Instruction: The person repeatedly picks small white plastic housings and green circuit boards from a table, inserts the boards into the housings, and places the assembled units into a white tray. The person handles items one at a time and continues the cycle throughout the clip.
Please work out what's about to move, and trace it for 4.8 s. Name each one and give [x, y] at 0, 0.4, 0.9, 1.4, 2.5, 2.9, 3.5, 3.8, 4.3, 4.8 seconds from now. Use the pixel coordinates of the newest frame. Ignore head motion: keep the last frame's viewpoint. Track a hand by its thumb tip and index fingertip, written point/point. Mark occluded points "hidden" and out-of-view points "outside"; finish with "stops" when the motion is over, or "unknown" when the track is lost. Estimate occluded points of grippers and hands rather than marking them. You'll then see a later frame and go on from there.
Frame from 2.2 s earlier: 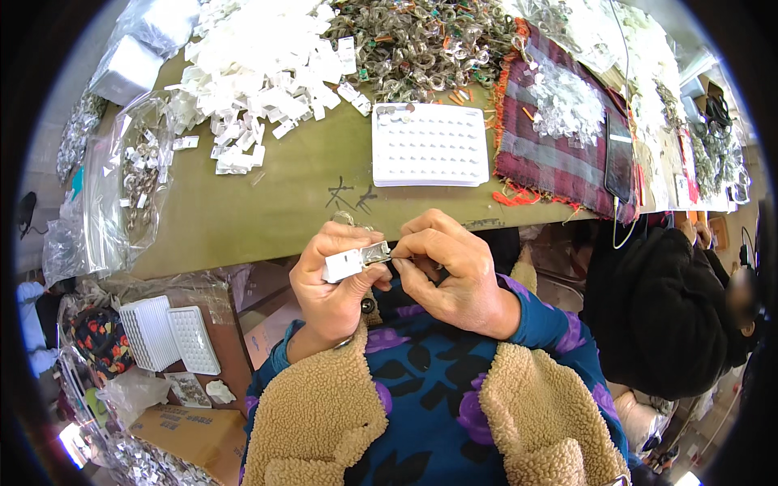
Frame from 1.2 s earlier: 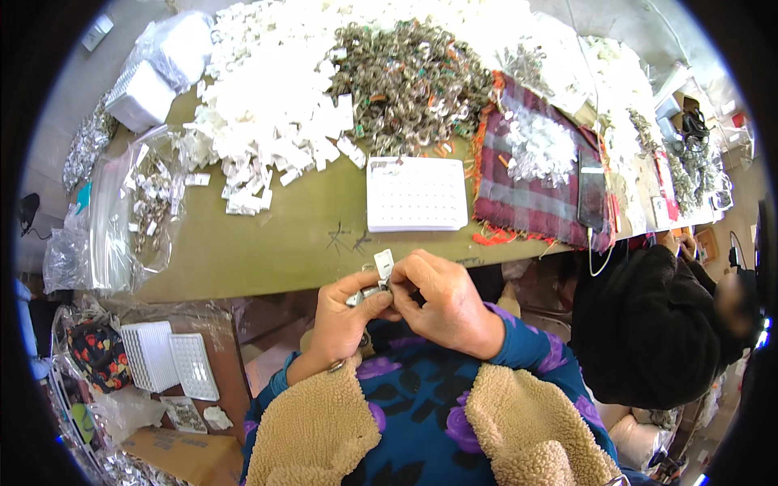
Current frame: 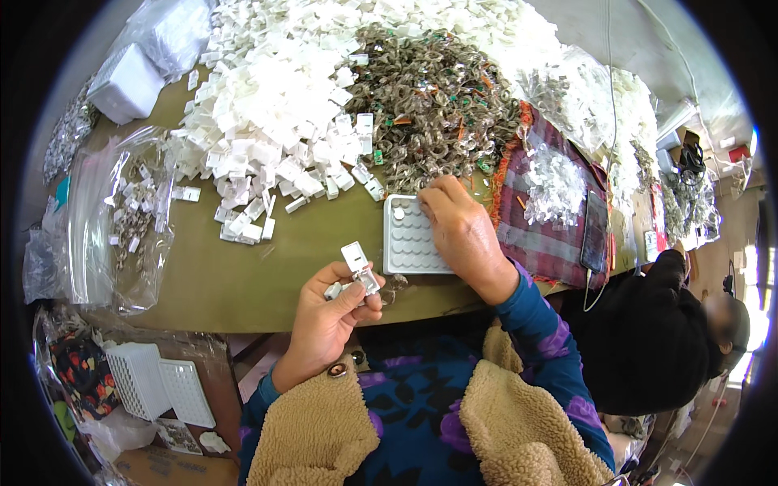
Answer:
white hinged plastic housing: [360, 269] [370, 274] [373, 288] [357, 275] [369, 300] [375, 318] [417, 319] [447, 319] [443, 330] [438, 322]
closed white plastic housing: [333, 290] [342, 303] [342, 317] [328, 295] [344, 324] [349, 337] [395, 324] [416, 317] [414, 328] [401, 332]
green circuit board with coiled wire: [368, 283] [367, 286] [365, 289] [364, 293] [381, 323] [386, 333] [430, 339] [449, 341] stops
left hand: [354, 281]/[366, 263] [358, 293]/[370, 277] [360, 305]/[374, 293] [359, 284]/[367, 273] [365, 315]/[375, 309] [381, 327]/[388, 323] [399, 307]/[415, 303] [429, 315]/[438, 306] [432, 320]/[440, 320] [425, 307]/[438, 312]
right hand: [430, 206]/[423, 197] [389, 296]/[381, 285] [388, 308]/[376, 295] [419, 223]/[411, 201] [380, 325]/[380, 311] [402, 324]/[393, 311] [424, 340]/[434, 317] [455, 333]/[460, 314] [449, 348]/[461, 333] [511, 283]/[514, 275]

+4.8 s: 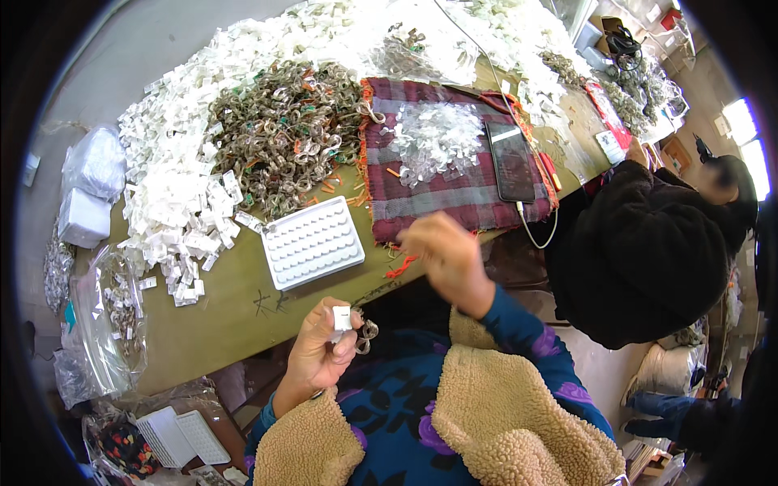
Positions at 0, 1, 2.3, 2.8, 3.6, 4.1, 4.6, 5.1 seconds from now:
white hinged plastic housing: [342, 318] [304, 347] hidden hidden hidden hidden hidden hidden
closed white plastic housing: [303, 336] [281, 349] hidden hidden hidden hidden hidden hidden
white hinged plastic housing: [250, 222] [250, 222] hidden [252, 299] [251, 296] [215, 257] [219, 264] [191, 279]
green circuit board with coiled wire: hidden hidden hidden hidden hidden [241, 171] [230, 245] [212, 252]
green circuit board with coiled wire: hidden hidden hidden hidden hidden hidden [276, 252] [257, 278]
left hand: [320, 309]/[341, 308] [296, 337]/[309, 328] [123, 296]/[109, 291] [234, 290]/[255, 288] [242, 301]/[257, 293] [219, 266]/[220, 249] [214, 274]/[228, 259] [199, 283]/[190, 270]
right hand: [404, 256]/[402, 247] [335, 344]/[280, 336] [259, 210]/[268, 205] [269, 300]/[263, 295] [270, 187]/[272, 185] [236, 163]/[248, 167] [223, 241]/[225, 245] [211, 255]/[213, 248]

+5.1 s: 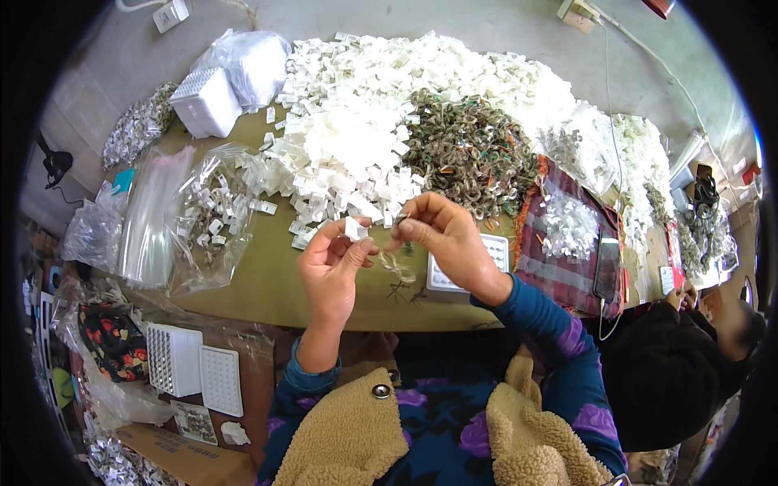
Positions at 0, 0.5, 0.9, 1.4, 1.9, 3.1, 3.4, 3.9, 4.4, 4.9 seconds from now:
white hinged plastic housing: [356, 232] [374, 278] [392, 280] [409, 292] [394, 285] [407, 299] [417, 303] [407, 281] [396, 268] [396, 270]
green circuit board with coiled wire: [400, 222] [400, 292] [406, 289] [422, 302] [404, 291] [413, 313] [413, 305] [412, 294] [401, 280] [401, 282]
green circuit board with coiled wire: [404, 265] [410, 241] stops
left hand: [367, 241]/[360, 225] [380, 288]/[377, 270] [393, 293]/[398, 276] [404, 301]/[413, 288] [398, 297]/[399, 285] [401, 308]/[412, 299] [413, 320]/[418, 308] [403, 293]/[412, 281] [389, 279]/[400, 267] [390, 280]/[400, 269]
right hand: [400, 225]/[400, 220] [413, 287]/[408, 290] [413, 289]/[412, 289] [431, 302]/[430, 302] [415, 311]/[409, 290] [432, 313]/[435, 303] [423, 317]/[428, 309] [472, 249]/[470, 240] [452, 239]/[451, 231] [459, 256]/[451, 247]

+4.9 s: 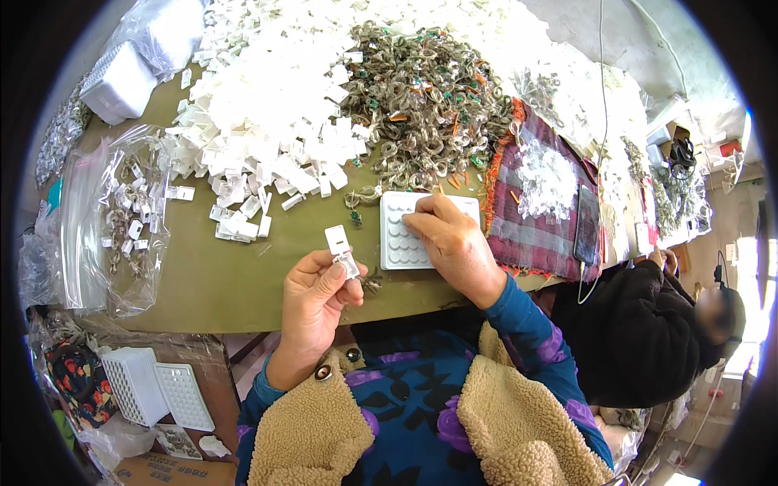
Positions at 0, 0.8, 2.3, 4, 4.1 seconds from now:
white hinged plastic housing: [342, 252] [371, 267] [384, 287] [354, 281] [358, 287]
green circuit board with coiled wire: [349, 266] [377, 284] [387, 302] [361, 295] [363, 298]
white dimpled plastic tray: [427, 231] [427, 231] [427, 231] [387, 217] [355, 226]
left hand: [335, 265]/[347, 249] [358, 283]/[370, 265] [368, 296]/[385, 286] [355, 292]/[361, 284] [356, 292]/[362, 285]
right hand: [418, 224]/[408, 215] [395, 289]/[386, 279] [399, 295]/[395, 281] [450, 223]/[475, 180] [421, 234]/[440, 188]

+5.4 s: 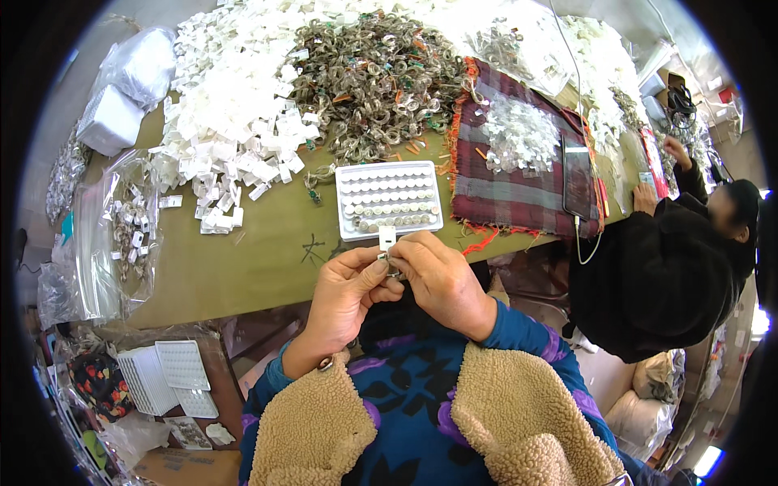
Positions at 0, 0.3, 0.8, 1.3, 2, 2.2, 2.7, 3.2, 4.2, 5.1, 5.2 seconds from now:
white hinged plastic housing: [388, 247] [361, 246] [371, 276] [380, 290] [435, 289] [427, 288] [427, 286] [406, 274] [399, 282] [278, 269] [277, 259]
left hand: [377, 263]/[391, 252] [355, 265]/[367, 253] [366, 286]/[374, 283] [361, 277]/[382, 277] [429, 273]/[434, 278] [420, 275]/[430, 276] [419, 273]/[429, 275] [389, 273]/[406, 256] [389, 279]/[397, 267] [266, 239]/[283, 243] [262, 230]/[284, 226]
right hand: [398, 264]/[395, 251] [370, 287]/[367, 262] [364, 269]/[367, 268] [393, 305]/[396, 294] [496, 178]/[493, 171] [504, 196]/[500, 188] [488, 178]/[491, 172] [433, 279]/[422, 264] [417, 279]/[417, 271] [296, 177]/[295, 171] [292, 177]/[290, 168]

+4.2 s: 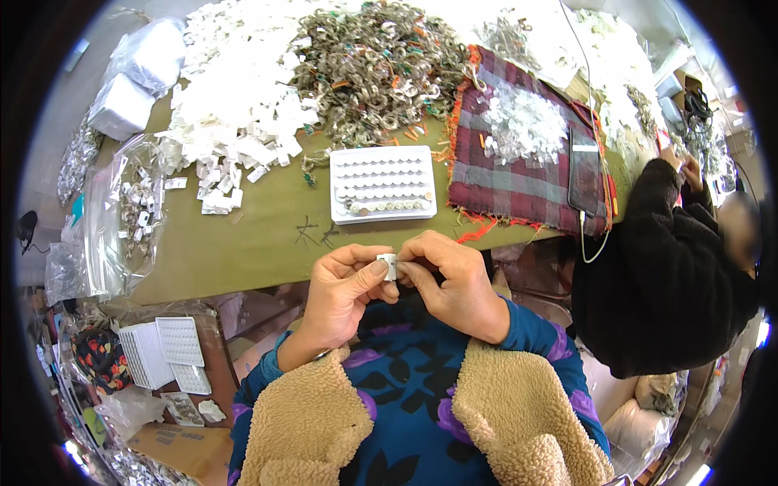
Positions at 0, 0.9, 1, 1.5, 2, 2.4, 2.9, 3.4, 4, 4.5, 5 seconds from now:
white hinged plastic housing: [388, 267] [273, 249] [272, 240] [262, 238] [253, 237] [289, 266] [300, 270] [297, 269] [304, 269] [298, 266] hidden
white hinged plastic housing: hidden hidden [280, 147] [253, 208] [261, 215] [308, 244] [319, 250] [313, 253] [320, 255] [314, 247] [311, 246]
green circuit board with coiled wire: [309, 176] [309, 176] [309, 176] [299, 171] [288, 165] [329, 273] [341, 253] [327, 258] [334, 268] [329, 258] [325, 257]
left hand: [378, 263]/[388, 252] [262, 220]/[279, 224] [259, 212]/[280, 208] [246, 214]/[264, 202] [257, 224]/[270, 207] [309, 260]/[314, 243] [322, 265]/[322, 249] [313, 265]/[317, 255] [319, 269]/[323, 256] [314, 258]/[318, 251] [310, 254]/[313, 249]
right hand: [406, 264]/[406, 256] [295, 160]/[294, 155] [289, 161]/[288, 152] [318, 176]/[319, 177] [288, 178]/[283, 162] [334, 274]/[327, 260] [347, 258]/[344, 251] [331, 264]/[334, 262] [338, 279]/[336, 267] [335, 279]/[328, 256] [331, 269]/[324, 251]

